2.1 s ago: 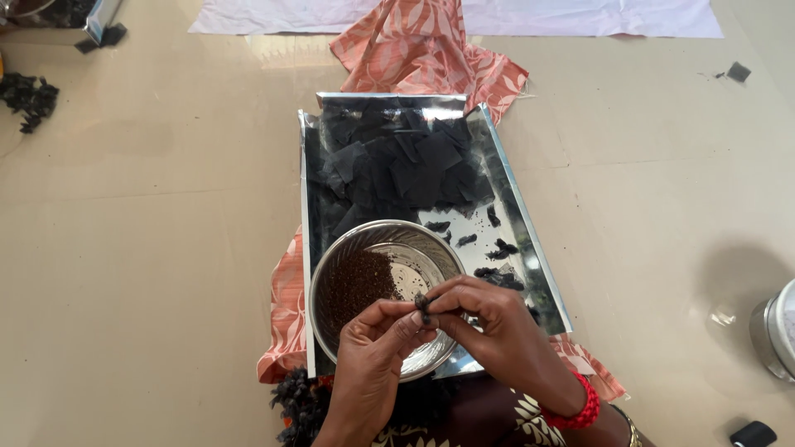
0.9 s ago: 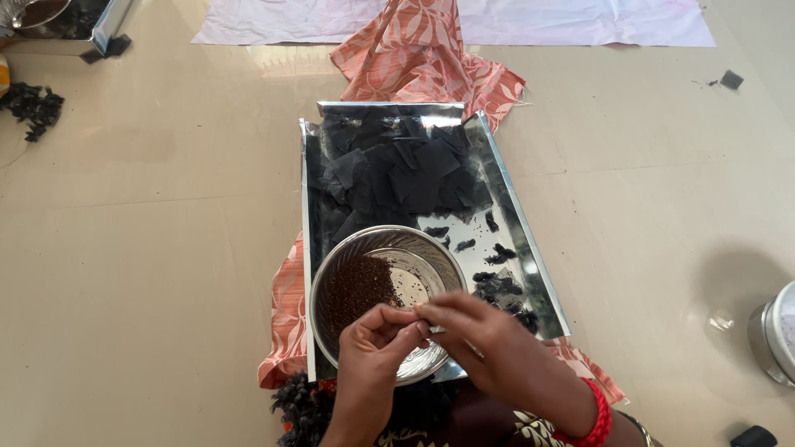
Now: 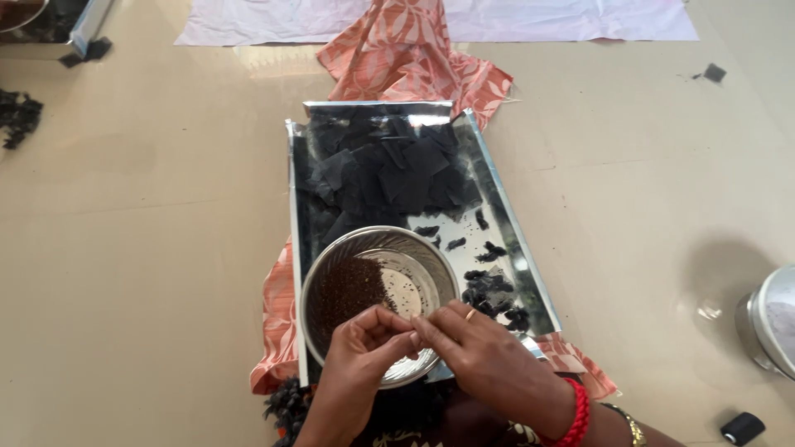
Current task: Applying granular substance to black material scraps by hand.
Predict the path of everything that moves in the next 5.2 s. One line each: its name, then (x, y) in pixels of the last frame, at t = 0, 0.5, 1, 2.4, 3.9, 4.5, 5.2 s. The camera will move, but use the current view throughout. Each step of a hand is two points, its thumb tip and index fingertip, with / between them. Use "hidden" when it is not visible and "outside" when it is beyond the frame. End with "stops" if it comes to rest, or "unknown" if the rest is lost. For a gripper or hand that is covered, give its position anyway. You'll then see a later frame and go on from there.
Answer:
steel bowl of brown seeds: (379, 305) (379, 305) (379, 305) (493, 216) (596, 281) stops
garland of black fabric bundles: (410, 407) (410, 407) (410, 407) (410, 407) (410, 407) (410, 407) (403, 382)
left hand: (412, 333)/(410, 333) (414, 346)/(407, 331) (409, 356)/(404, 341) (326, 278)/(313, 252) (337, 283)/(323, 270) (314, 297)/(302, 277) (426, 412)/(407, 341)
right hand: (441, 350)/(412, 313) (417, 337)/(416, 350) (434, 369)/(430, 342) (556, 235)/(557, 222) (663, 272)/(660, 264) (479, 309)/(460, 293) (465, 392)/(449, 361)

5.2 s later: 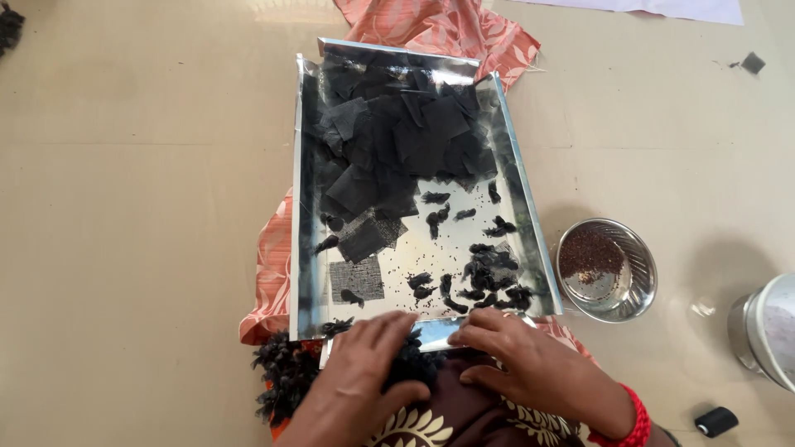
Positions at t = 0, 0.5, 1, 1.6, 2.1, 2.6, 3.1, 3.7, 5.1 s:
garland of black fabric bundles: (407, 360) (388, 379) (338, 382) (279, 405) (354, 405) (394, 359) (433, 356) (408, 362) (380, 369)
left hand: (425, 391)/(411, 317) (403, 389)/(402, 360) (307, 366)/(305, 329) (258, 387)/(247, 348) (335, 388)/(328, 356) (415, 380)/(405, 326) (468, 391)/(439, 299) (453, 345)/(449, 334) (410, 372)/(417, 373)
right hand: (467, 375)/(454, 342) (470, 321)/(466, 310) (384, 432)/(357, 353) (697, 363)/(662, 366) (398, 419)/(365, 358) (488, 332)/(470, 333) (524, 305)/(496, 315) (492, 341)/(470, 350) (470, 215)/(467, 211)

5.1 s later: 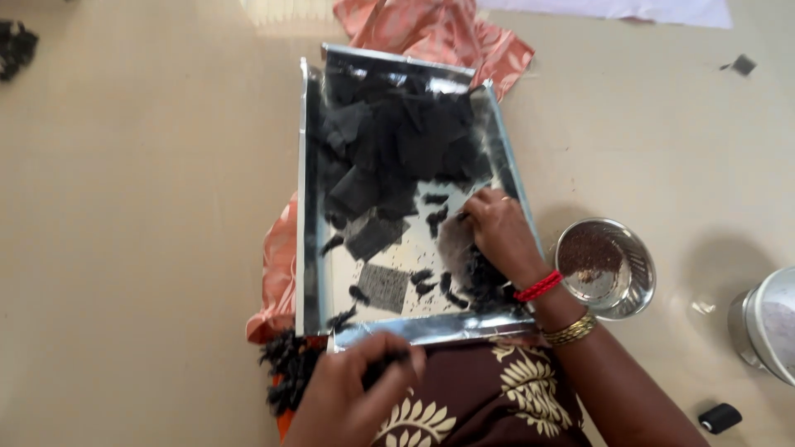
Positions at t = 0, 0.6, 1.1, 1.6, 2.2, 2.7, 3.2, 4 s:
garland of black fabric bundles: (383, 369) (381, 336) (373, 333) (383, 335) (393, 338) (391, 332) (394, 333) (379, 365)
small twisted black fabric bundle: (462, 217) (420, 308) (401, 318) (414, 332) (425, 327) (422, 319) (422, 316) (392, 313)
left hand: (412, 372)/(420, 373) (413, 318)/(420, 313) (400, 324)/(397, 324) (405, 328)/(398, 324) (414, 329)/(417, 320) (413, 323)/(416, 320) (414, 326)/(416, 324) (387, 321)/(399, 314)
right hand: (468, 217)/(466, 213) (435, 318)/(434, 314) (426, 341)/(418, 319) (439, 325)/(435, 342) (432, 347)/(414, 343) (434, 381)/(428, 382) (463, 338)/(451, 348) (602, 287)/(577, 291)

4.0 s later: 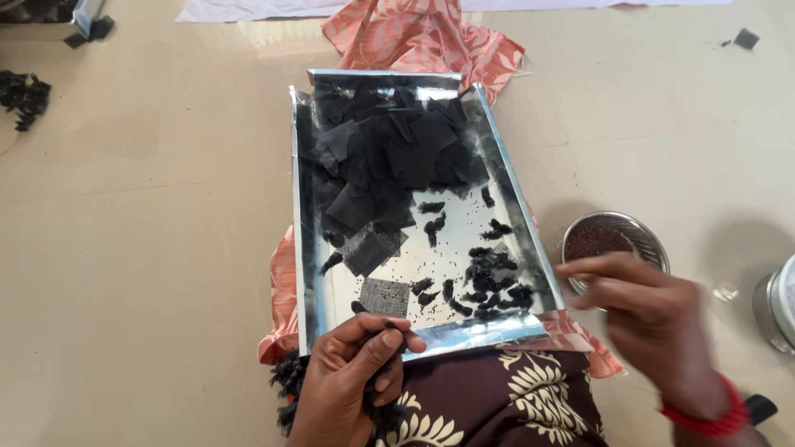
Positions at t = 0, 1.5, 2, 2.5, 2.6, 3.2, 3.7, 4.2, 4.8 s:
garland of black fabric bundles: (383, 379) (368, 368) (405, 389) (404, 380) (394, 367) (387, 339) (388, 337) (411, 384) (408, 384)
small twisted black fabric bundle: hidden hidden (482, 228) (483, 234) (476, 232) (416, 313) (416, 321) hidden hidden
left hand: (389, 334)/(400, 327) (405, 371)/(402, 366) (440, 393)/(433, 391) (435, 379)/(437, 384) (430, 369)/(434, 373) (413, 321)/(421, 313) (408, 320)/(407, 321) (440, 379)/(440, 383) (440, 390)/(439, 397)
right hand: (602, 289)/(577, 294) (597, 338)/(593, 347) (454, 290)/(443, 263) (488, 240)/(480, 235) (479, 243)/(471, 238) (435, 326)/(426, 312) (430, 342)/(421, 314) (497, 226)/(492, 216) (443, 310)/(433, 293)

